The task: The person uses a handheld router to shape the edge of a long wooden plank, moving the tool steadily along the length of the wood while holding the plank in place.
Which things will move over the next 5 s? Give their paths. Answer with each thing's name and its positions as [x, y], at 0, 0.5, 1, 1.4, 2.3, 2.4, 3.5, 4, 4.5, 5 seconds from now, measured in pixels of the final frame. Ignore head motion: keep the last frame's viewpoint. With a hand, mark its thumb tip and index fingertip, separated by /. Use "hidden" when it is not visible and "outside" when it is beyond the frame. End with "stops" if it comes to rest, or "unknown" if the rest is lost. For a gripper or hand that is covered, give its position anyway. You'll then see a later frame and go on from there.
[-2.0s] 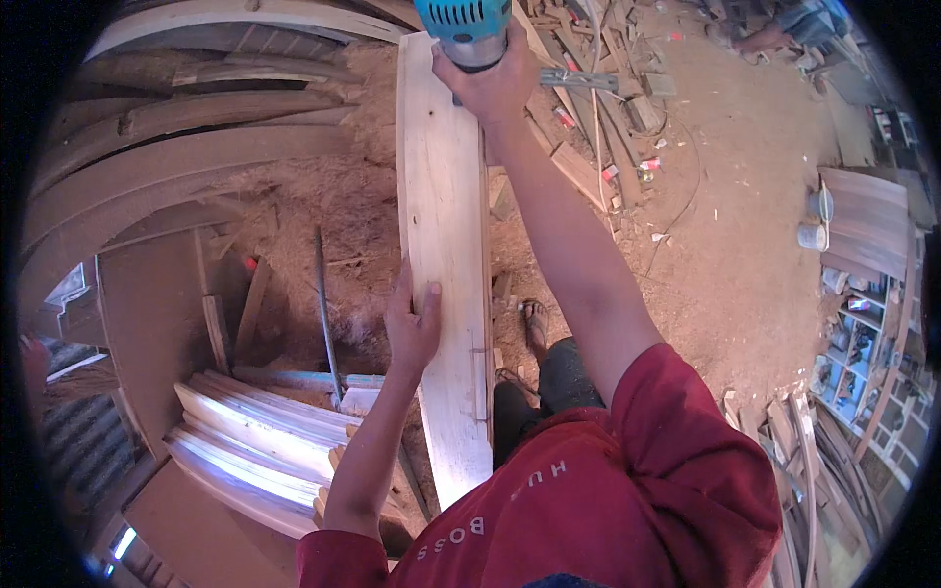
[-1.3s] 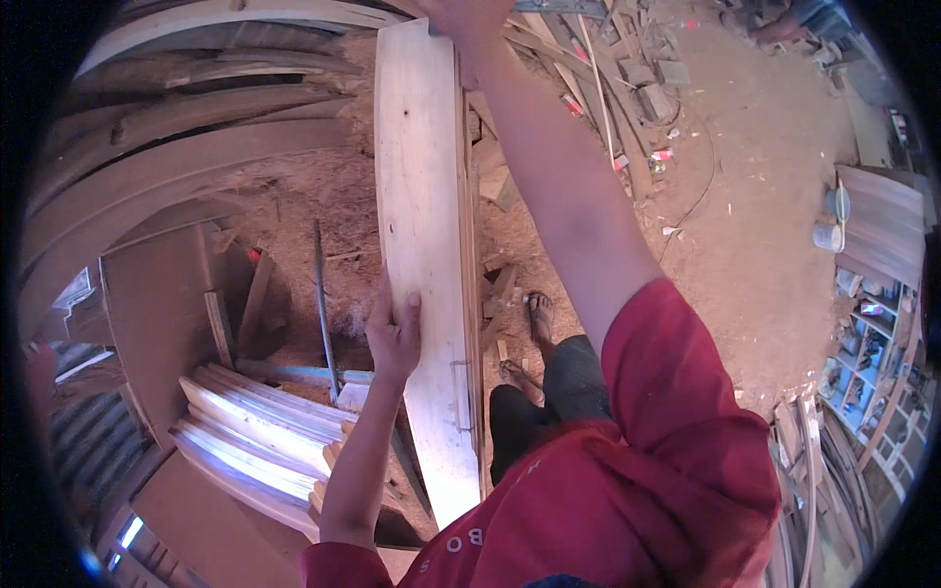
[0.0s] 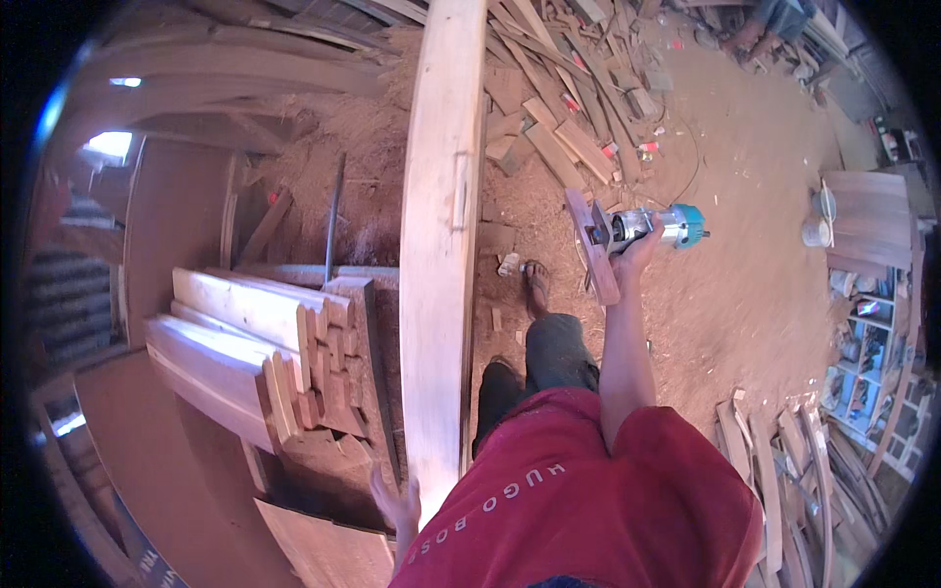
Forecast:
blue handheld router: [641, 226] [634, 266] [677, 272] [708, 275] [706, 270] [701, 267] [477, 431] [472, 470] [483, 465] [476, 410]
long pale wooden plank: [438, 250] [442, 305] [419, 306] [418, 293] [416, 299] [414, 310] [454, 341] [485, 331] [483, 328] [473, 338]
left hand: [412, 478]/[377, 463] [443, 529]/[417, 518] [442, 534]/[407, 489] [434, 535]/[406, 486] [430, 532]/[402, 486] [440, 533]/[401, 494] [416, 446]/[409, 425] [427, 438]/[422, 416] [424, 444]/[419, 424] [419, 449]/[416, 430]
right hand: [658, 214]/[643, 209] [642, 249]/[628, 246] [678, 260]/[672, 250] [714, 261]/[703, 255] [711, 256]/[702, 248] [703, 254]/[694, 247] [445, 445]/[482, 421] [440, 476]/[478, 458] [444, 468]/[475, 445] [440, 416]/[479, 398]

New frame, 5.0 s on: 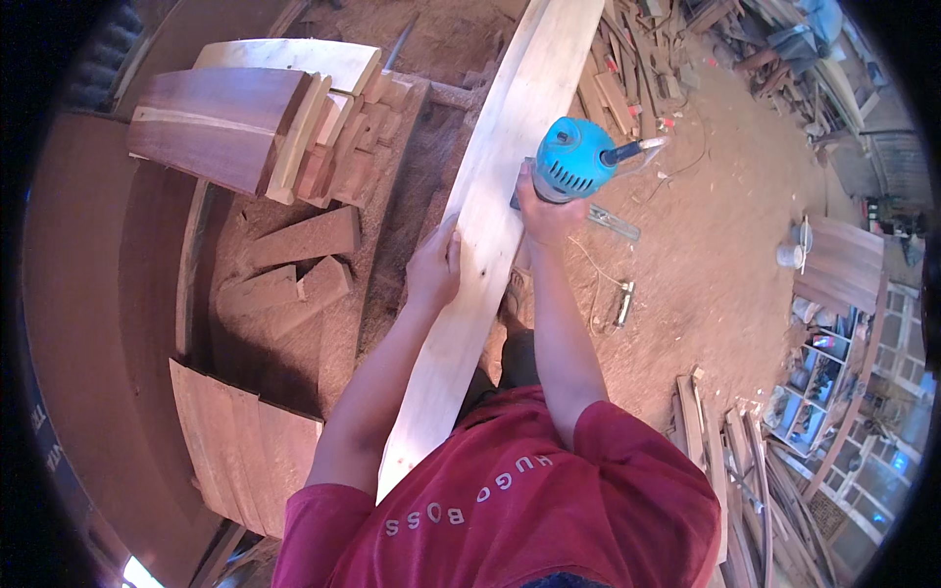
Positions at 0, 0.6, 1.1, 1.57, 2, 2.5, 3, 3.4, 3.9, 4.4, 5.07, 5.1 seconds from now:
blue handheld router: [565, 169] [585, 99] [602, 50] [611, 22] [615, 1] outside outside outside [605, 56] [483, 351] [472, 381] [472, 382]
long pale wooden plank: [500, 191] [509, 151] [512, 138] [513, 136] [513, 131] [524, 119] [532, 102] [540, 108] [505, 147] [487, 216] [481, 237] [481, 237]
left hand: [455, 235]/[455, 215] [450, 245]/[449, 222] [450, 247]/[451, 221] [450, 251]/[449, 225] [447, 252]/[445, 228] [446, 260]/[444, 234] [449, 263]/[447, 236] [451, 266]/[451, 237] [450, 247]/[452, 223] [449, 223]/[451, 205] stops
right hand: [518, 171]/[570, 157] [543, 96]/[602, 90] [563, 47]/[618, 49] [573, 22]/[624, 22] [580, 1]/[627, 3] outside outside outside [562, 61]/[615, 66] [445, 359]/[501, 334] [437, 373]/[493, 354] [438, 373]/[493, 353]

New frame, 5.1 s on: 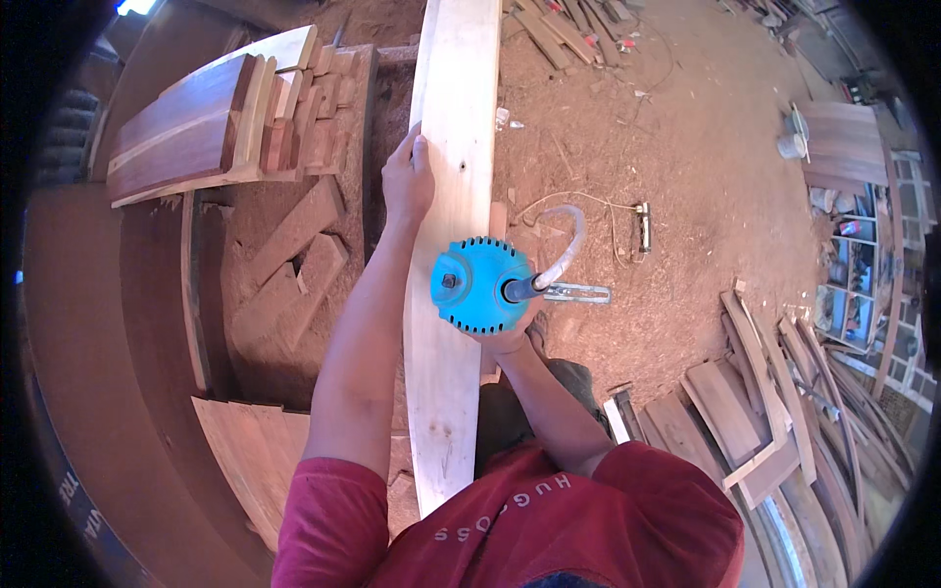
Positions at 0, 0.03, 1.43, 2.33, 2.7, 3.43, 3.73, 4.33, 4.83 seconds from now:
blue handheld router: [484, 288] [484, 290] [508, 22] [513, 301] [523, 231] [504, 62] [494, 29] outside outside
left hand: [419, 137]/[421, 121] [419, 137]/[420, 121] [427, 133]/[425, 119] [425, 136]/[423, 122] [426, 137]/[425, 123] [423, 147]/[419, 134] [418, 155]/[415, 143] [415, 160]/[409, 145] [417, 163]/[406, 152]
right hand: [442, 292]/[499, 247] [443, 292]/[499, 246] [465, 39]/[528, 15] [515, 251]/[472, 256] [506, 211]/[491, 202] [451, 89]/[509, 49] [452, 58]/[507, 21] outside outside

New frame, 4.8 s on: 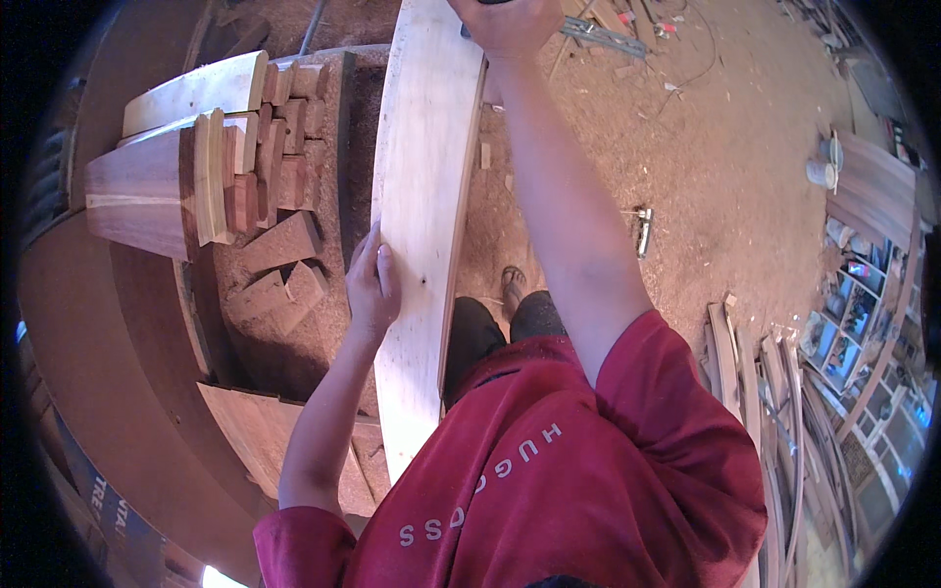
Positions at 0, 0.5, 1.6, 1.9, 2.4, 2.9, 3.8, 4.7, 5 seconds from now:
blue handheld router: [493, 4] hidden outside outside hidden hidden outside [520, 321] [634, 388]
long pale wooden plank: [422, 198] [425, 183] [464, 85] [467, 72] [500, 58] [519, 41] [458, 50] [418, 220] [410, 312]
left hand: [381, 247]/[373, 221] [379, 255]/[374, 228] [395, 265]/[389, 233] [401, 268]/[393, 234] [408, 280]/[403, 249] [405, 284]/[387, 256] [394, 268]/[372, 235] [429, 447]/[397, 437] [431, 439]/[396, 428]

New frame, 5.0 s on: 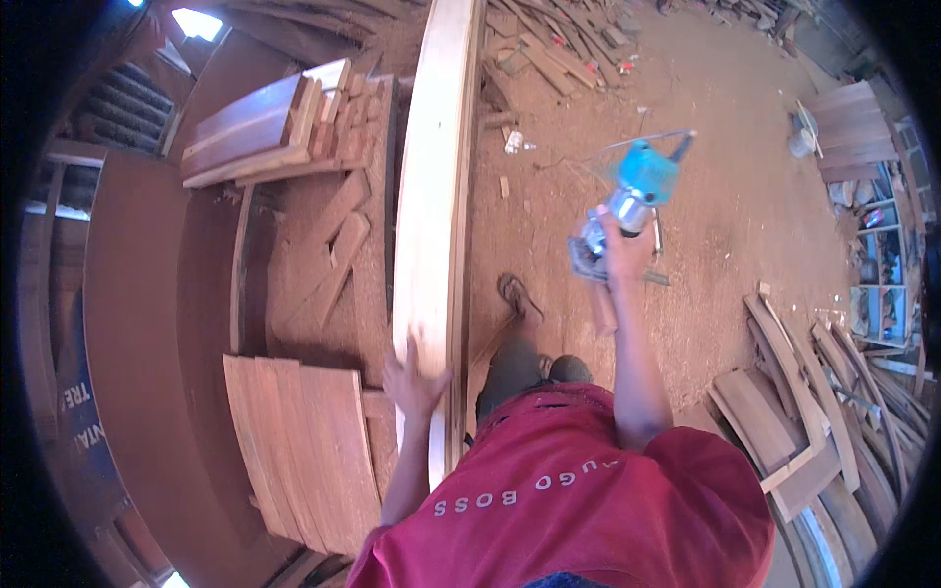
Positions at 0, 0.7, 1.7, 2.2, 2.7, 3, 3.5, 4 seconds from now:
blue handheld router: [629, 203] [594, 355] [470, 457] [439, 461] [447, 419] [440, 403] [438, 367] [445, 337]
long pale wooden plank: [432, 191] [425, 329] [436, 342] [432, 344] [431, 338] [427, 320] [432, 383] [431, 371]
left hand: [450, 368]/[411, 336] [390, 388]/[387, 369] [412, 358]/[410, 337] stops
right hand: [597, 212]/[619, 207] [557, 361]/[589, 344] [446, 454]/[455, 432] [440, 448]/[449, 432] [430, 417]/[456, 403] [410, 408]/[447, 392] [415, 379]/[450, 360] [417, 343]/[451, 321]

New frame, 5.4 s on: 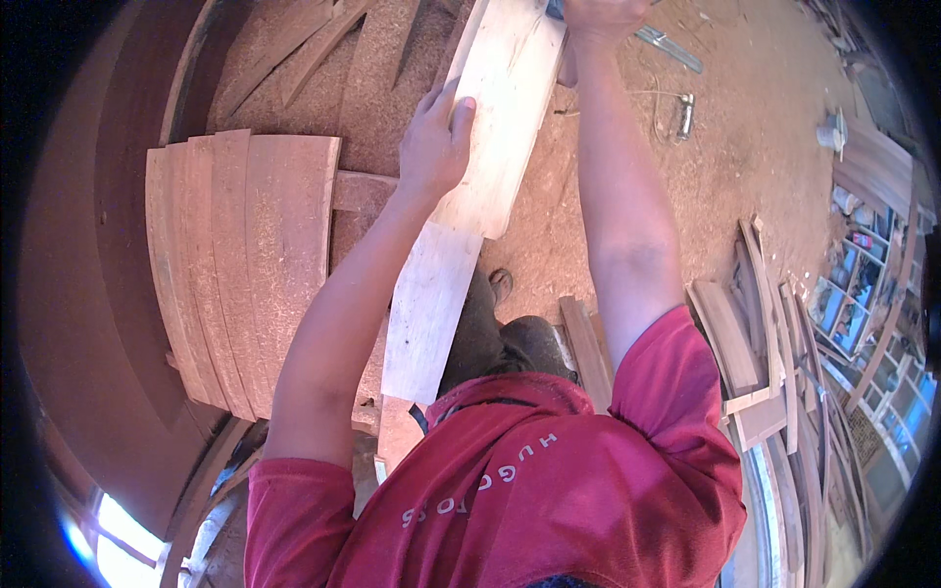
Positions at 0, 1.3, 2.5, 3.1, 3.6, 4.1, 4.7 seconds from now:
blue handheld router: [559, 7] hidden outside hidden hidden hidden hidden
long pale wooden plank: [504, 96] [508, 64] [496, 6] outside outside outside outside
left hand: [467, 101]/[455, 79] [460, 110]/[446, 89] [447, 121]/[436, 104] [448, 134]/[432, 113] [447, 141]/[429, 126] [449, 157]/[413, 136] [417, 124]/[377, 107]

